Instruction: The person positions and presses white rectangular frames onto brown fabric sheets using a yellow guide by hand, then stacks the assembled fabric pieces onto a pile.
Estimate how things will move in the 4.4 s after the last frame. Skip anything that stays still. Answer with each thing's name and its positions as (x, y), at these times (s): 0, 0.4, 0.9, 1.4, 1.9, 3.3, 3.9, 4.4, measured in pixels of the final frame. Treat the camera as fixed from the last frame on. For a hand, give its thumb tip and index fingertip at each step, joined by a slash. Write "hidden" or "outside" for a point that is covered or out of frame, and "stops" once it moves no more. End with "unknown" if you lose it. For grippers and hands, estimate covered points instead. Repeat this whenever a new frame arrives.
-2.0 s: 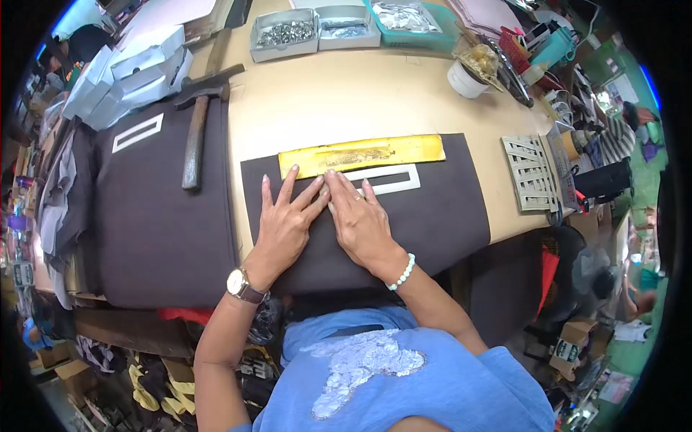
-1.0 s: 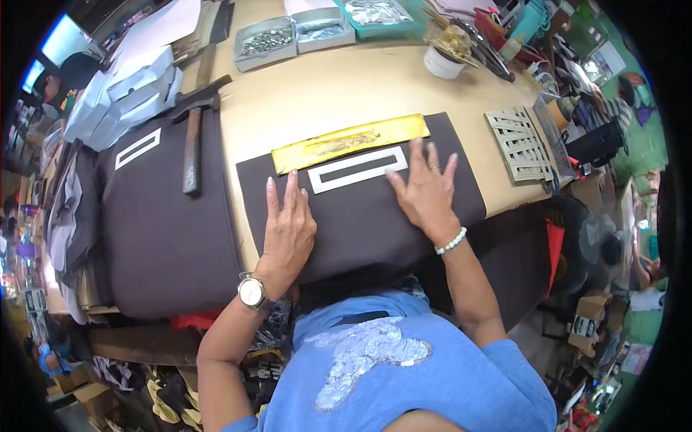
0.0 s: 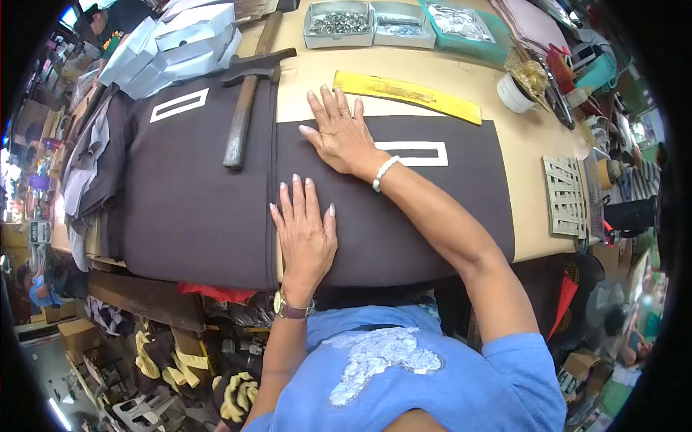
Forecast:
brown fabric sheet: (384, 216) (384, 216) (384, 216) (384, 216) (384, 216) (208, 220) (223, 186) (222, 185)
white rectangular frame: (402, 153) (402, 153) (402, 153) (402, 153) (402, 153) (152, 152) (183, 107) (184, 107)
left hand: (329, 210)/(306, 181) (328, 212)/(306, 184) (326, 207)/(300, 175) (321, 209)/(289, 177) (324, 210)/(290, 178) (126, 186)/(108, 181) (156, 127)/(142, 133) (200, 93)/(176, 89)
right hand: (301, 131)/(311, 93) (304, 126)/(315, 88) (443, 98)/(449, 75) (402, 120)/(416, 89) (430, 95)/(440, 74) (246, 159)/(227, 123) (250, 108)/(258, 85) (247, 108)/(257, 86)

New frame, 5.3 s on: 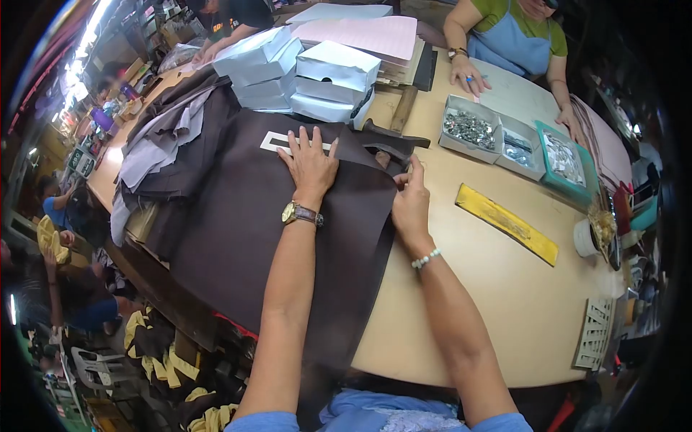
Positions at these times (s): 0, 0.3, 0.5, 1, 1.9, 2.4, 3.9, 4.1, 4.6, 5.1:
white rectangular frame: (294, 146) (287, 145) (292, 146) (287, 141) (348, 167) stops
wooden-handled hammer: (383, 159) (387, 171) (403, 181) (336, 197) (381, 187) stops
brown fabric sheet: (567, 419) (567, 419) (567, 419) (567, 419) (567, 419) (536, 426) (521, 326) (508, 330) (497, 339) (481, 334)
left hand: (337, 144)/(314, 129) (338, 148)/(314, 128) (347, 151)/(314, 129) (330, 153)/(313, 132) (317, 145)/(315, 128) (309, 147)/(313, 128) (482, 389)/(506, 349) (461, 393)/(477, 344) (450, 401)/(466, 354) (475, 400)/(488, 359)
right hand: (395, 181)/(411, 156) (376, 182)/(409, 145) (395, 166)/(423, 146) (324, 188)/(336, 155) (476, 351)/(504, 324) (529, 397)/(539, 396) (517, 353)/(541, 336) (528, 365)/(548, 351) (505, 351)/(532, 329) (519, 230)/(529, 214)

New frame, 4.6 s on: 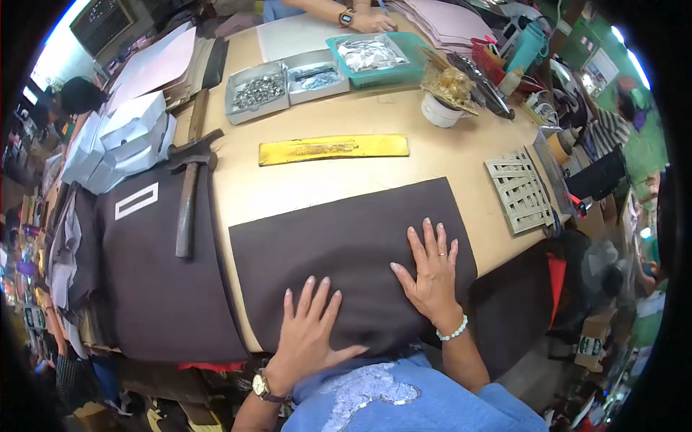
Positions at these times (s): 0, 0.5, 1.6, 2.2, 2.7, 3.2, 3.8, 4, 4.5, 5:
yellow guide strip: (333, 147) (331, 146) (350, 254) (349, 237) (354, 243) (349, 245) (352, 245) (350, 232) (349, 224) (348, 225)
brown fabric sheet: (355, 265) (345, 265) (364, 285) stops
left hand: (359, 345)/(340, 293) (393, 330)/(376, 285) (382, 317)/(365, 283) (314, 282)/(272, 250) (302, 280)/(262, 250) (301, 283)/(260, 253) (292, 284)/(265, 260) (295, 285)/(281, 260) stops
right hand: (394, 267)/(413, 230) (335, 148)/(343, 126) (410, 250)/(422, 224) (411, 233)/(433, 203) (421, 233)/(436, 207) (415, 235)/(441, 203) (427, 235)/(438, 217) (418, 241)/(427, 219) (410, 244)/(423, 216) (408, 243)/(422, 212)

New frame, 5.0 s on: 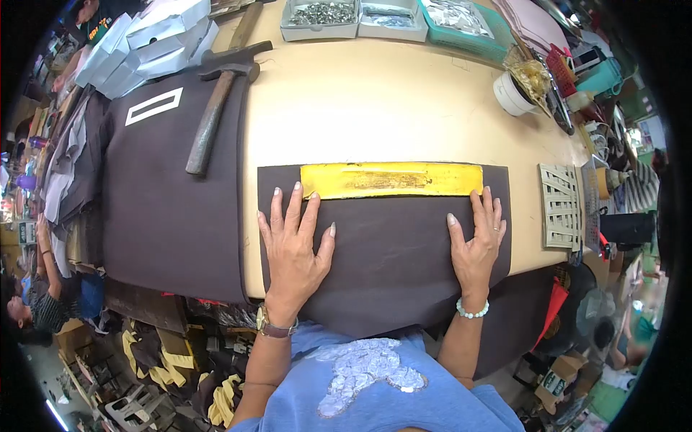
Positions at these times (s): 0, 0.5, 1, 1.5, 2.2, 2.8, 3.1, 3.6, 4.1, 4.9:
yellow guide strip: (391, 179) (392, 180) (396, 180) (395, 179) (393, 179) (396, 178) (405, 177) (403, 177) (406, 178) (396, 180)
white rectangular frame: hidden hidden hidden hidden hidden hidden hidden (577, 212) (600, 200) (396, 215)
left hand: (325, 231)/(315, 196) (324, 232)/(313, 196) (325, 231)/(312, 196) (324, 231)/(313, 195) (327, 229)/(314, 194) (326, 218)/(348, 184) (324, 218)/(347, 183) (325, 218)/(344, 184) (331, 215)/(350, 185) (339, 189)/(342, 180)

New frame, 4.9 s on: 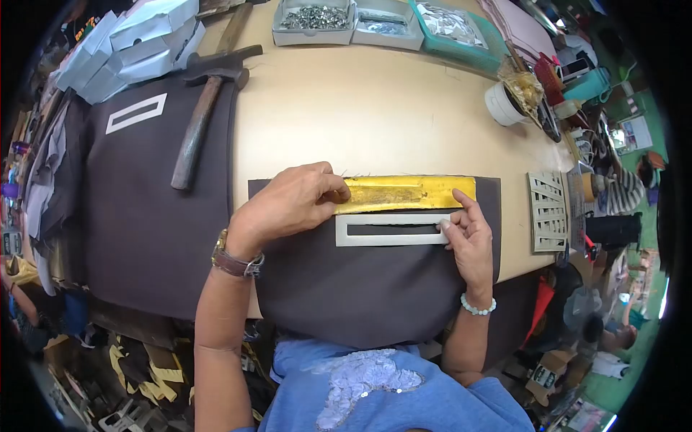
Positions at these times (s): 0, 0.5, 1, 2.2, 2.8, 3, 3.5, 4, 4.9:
yellow guide strip: (391, 193) (392, 193) (396, 193) (394, 186) (394, 186) (394, 186) (394, 186) (397, 183) (435, 95)
brown fabric sheet: (373, 268) (373, 268) (373, 268) (373, 268) (373, 268) (373, 268) (373, 268) (380, 257) (347, 252)
white rectangular frame: (393, 229) (394, 228) (395, 228) (403, 229) (397, 228) (396, 229) (401, 230) (398, 239) (323, 243)
left hand: (337, 206)/(338, 196) (336, 229)/(340, 196) (334, 227)/(338, 198) (332, 255)/(349, 236) (315, 257)/(348, 235) (313, 258)/(347, 235) (320, 265)/(344, 234) (311, 250)/(306, 214) (232, 296)/(195, 261)
right hand: (444, 222)/(452, 192) (445, 218)/(457, 191) (450, 226)/(467, 199) (355, 261)/(344, 220) (457, 230)/(469, 196) (467, 225)/(480, 188) (450, 255)/(456, 219) (475, 204)/(487, 168) (458, 223)/(460, 215)

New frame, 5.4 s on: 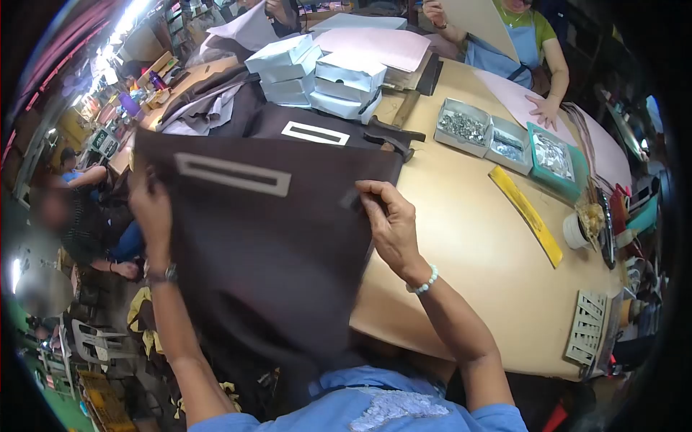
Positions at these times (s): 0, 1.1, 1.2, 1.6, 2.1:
brown fabric sheet: (259, 248) (313, 209) (316, 208) (285, 203) (286, 212)
white rectangular frame: (232, 175) (319, 133) (315, 132) (311, 133) (308, 134)
left hand: (154, 179)/(142, 156) (300, 129)/(279, 119) (297, 127)/(274, 114) (346, 130)/(322, 118) (353, 133)/(324, 119)
right hand: (365, 196)/(358, 185) (385, 163)/(391, 150) (383, 163)/(390, 149) (403, 154)/(408, 142) (381, 158)/(401, 138)

